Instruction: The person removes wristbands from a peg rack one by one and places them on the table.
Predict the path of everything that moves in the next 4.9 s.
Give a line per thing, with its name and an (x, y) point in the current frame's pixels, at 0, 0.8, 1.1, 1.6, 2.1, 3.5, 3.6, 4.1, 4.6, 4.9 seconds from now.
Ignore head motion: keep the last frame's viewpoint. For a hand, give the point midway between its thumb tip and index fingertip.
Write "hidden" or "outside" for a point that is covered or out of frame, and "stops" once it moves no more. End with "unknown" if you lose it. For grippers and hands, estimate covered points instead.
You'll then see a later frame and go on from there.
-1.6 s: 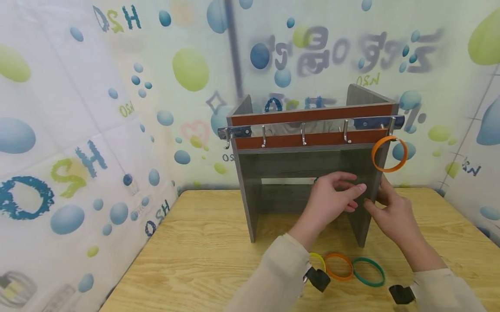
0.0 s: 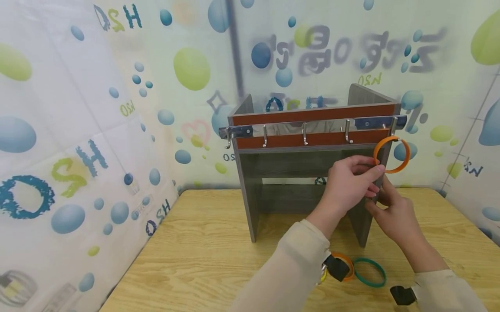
orange wristband: (392, 154) (403, 153) (405, 161) (375, 185) (341, 203) (265, 228) (264, 233) (262, 252) (264, 262) (264, 262)
left hand: (379, 165) (385, 155) (386, 163) (359, 187) (327, 205) (253, 230) (252, 234) (250, 252) (252, 260) (252, 261)

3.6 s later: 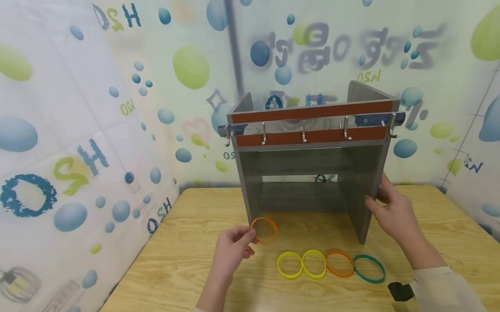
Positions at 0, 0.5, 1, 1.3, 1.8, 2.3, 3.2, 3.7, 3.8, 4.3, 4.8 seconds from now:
orange wristband: (264, 231) (262, 249) (264, 259) (264, 259) (264, 261) stops
left hand: (252, 231) (250, 249) (253, 257) (253, 258) stops

